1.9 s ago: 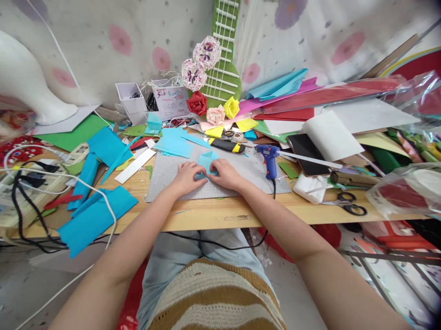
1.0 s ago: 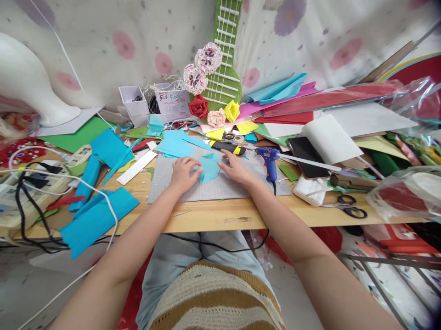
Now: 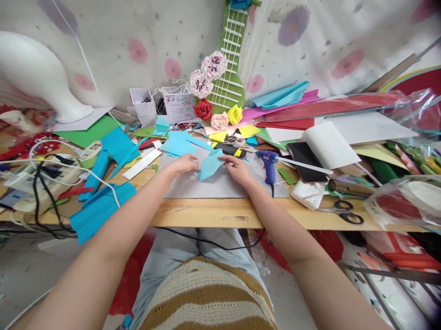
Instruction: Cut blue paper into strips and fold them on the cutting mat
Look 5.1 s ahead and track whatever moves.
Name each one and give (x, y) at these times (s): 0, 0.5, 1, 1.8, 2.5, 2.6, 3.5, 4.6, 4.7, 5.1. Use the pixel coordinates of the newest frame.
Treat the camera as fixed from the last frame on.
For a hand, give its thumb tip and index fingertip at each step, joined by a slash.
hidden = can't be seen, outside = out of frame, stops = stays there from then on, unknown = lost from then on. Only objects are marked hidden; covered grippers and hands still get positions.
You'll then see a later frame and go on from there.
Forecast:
light blue folded paper strip: (210, 165) (209, 158) (212, 153) (209, 165) stops
left hand: (201, 170)/(199, 161) (199, 165)/(198, 160) (202, 159)/(202, 155) (195, 173)/(199, 166) (200, 168)/(199, 165) (200, 168)/(198, 165) (199, 168)/(198, 162) (209, 169)/(203, 167) (209, 168)/(203, 167) (201, 168)/(194, 154)
right hand: (226, 165)/(217, 159) (226, 163)/(218, 149) (227, 162)/(220, 151) (217, 170)/(214, 170) (218, 169)/(220, 166) (218, 168)/(221, 166) (216, 168)/(219, 166) (215, 167)/(219, 155) (214, 168)/(218, 153) (219, 168)/(225, 147)

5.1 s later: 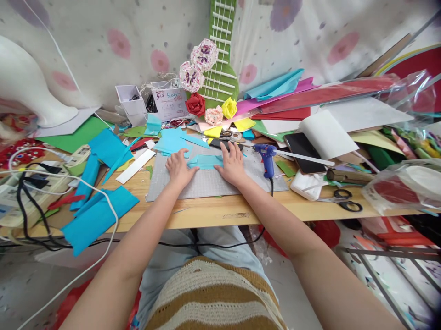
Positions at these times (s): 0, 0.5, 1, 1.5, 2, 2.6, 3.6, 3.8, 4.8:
light blue folded paper strip: (205, 161) (206, 161) (207, 162) (209, 159) (208, 158) (207, 147) (205, 164) stops
left hand: (198, 167)/(189, 153) (191, 168)/(185, 156) (192, 161)/(190, 158) (202, 158)/(196, 156) (205, 154)/(200, 152) (200, 145)/(200, 144) (194, 154)/(200, 145) (184, 169)/(190, 161) (197, 171)/(197, 170)
right hand: (216, 165)/(221, 144) (220, 166)/(223, 148) (219, 167)/(221, 163) (219, 167)/(223, 161) (216, 164)/(222, 157) (221, 158)/(213, 149) (221, 165)/(217, 166) (221, 165)/(217, 166) (217, 168)/(216, 167)

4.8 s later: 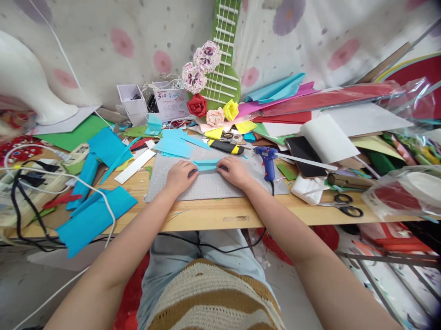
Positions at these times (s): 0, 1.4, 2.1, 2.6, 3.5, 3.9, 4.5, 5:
left hand: (197, 172)/(197, 171) (196, 166)/(194, 170) (194, 168)/(192, 165) (195, 167)/(193, 166) (197, 168)/(195, 168) (198, 169)/(209, 170) (205, 175)/(209, 170) (196, 176)/(200, 172)
right hand: (218, 169)/(217, 169) (219, 166)/(217, 157) (218, 166)/(217, 156) (217, 164)/(219, 162) (217, 166)/(219, 166) (217, 166)/(220, 157) (212, 166)/(215, 153) (220, 166)/(222, 150)

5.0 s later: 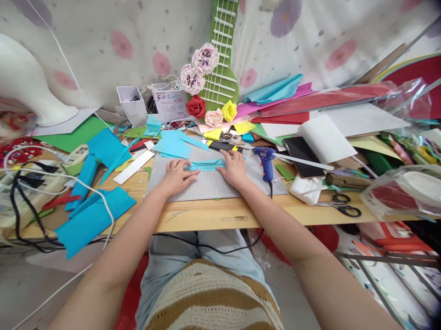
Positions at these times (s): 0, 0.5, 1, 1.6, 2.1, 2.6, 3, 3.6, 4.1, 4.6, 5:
left hand: (195, 176)/(199, 173) (187, 174)/(191, 171) (199, 172)/(203, 165) (200, 171)/(206, 164) (201, 168)/(205, 167) (198, 164)/(200, 161) (195, 164)/(194, 159) (198, 168)/(208, 161) (219, 179)/(214, 164) (214, 177)/(215, 162) (209, 178)/(204, 164)
right hand: (218, 166)/(221, 151) (220, 166)/(218, 153) (215, 167)/(211, 165) (210, 171)/(207, 169) (209, 170)/(208, 167) (212, 163)/(211, 159) (214, 162)/(214, 155) (217, 161)/(215, 161) (216, 161)/(213, 157) (212, 173)/(209, 161) (212, 175)/(210, 163)

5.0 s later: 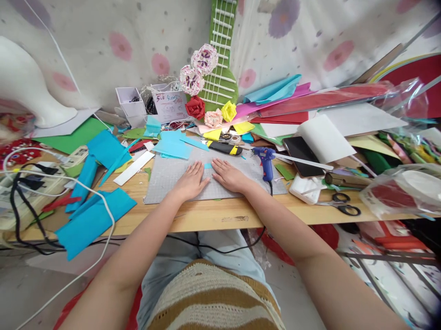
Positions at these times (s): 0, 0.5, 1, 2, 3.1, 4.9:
light blue folded paper strip: (207, 166) (202, 167) (202, 166) (209, 167) (208, 171) (227, 148)
left hand: (209, 179)/(204, 165) (201, 184)/(191, 166) (197, 171)/(196, 151) (205, 167)/(206, 165) (206, 170)/(203, 177) (190, 141)/(184, 136)
right hand: (212, 175)/(210, 164) (212, 176)/(210, 164) (212, 176)/(210, 164) (212, 165)/(213, 166) (211, 168)/(212, 173) (225, 155)/(226, 155)

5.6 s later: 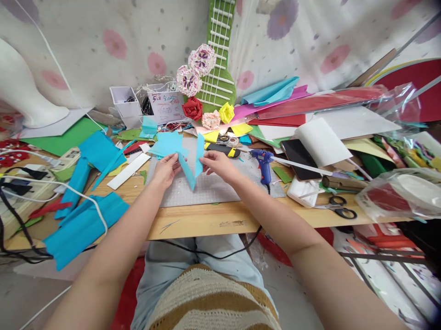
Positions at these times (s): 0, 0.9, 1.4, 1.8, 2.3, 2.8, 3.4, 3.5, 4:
light blue folded paper strip: (199, 156) (184, 170) (185, 173) (183, 173) (183, 175) (183, 175) (185, 174) (187, 175) (185, 169)
left hand: (179, 154)/(177, 155) (175, 154)/(176, 155) (179, 158)/(185, 158) (179, 160)/(181, 157) (179, 160)/(181, 158) (182, 159)/(178, 157) (183, 156)/(186, 156) (185, 158)/(190, 156) (174, 153)/(177, 156)
right hand: (199, 159)/(204, 162) (184, 173)/(187, 176) (188, 172)/(191, 170) (186, 179)/(188, 172) (187, 179)/(187, 173) (186, 180)/(186, 174) (184, 174)/(188, 181) (185, 173)/(188, 181) (188, 168)/(190, 175)

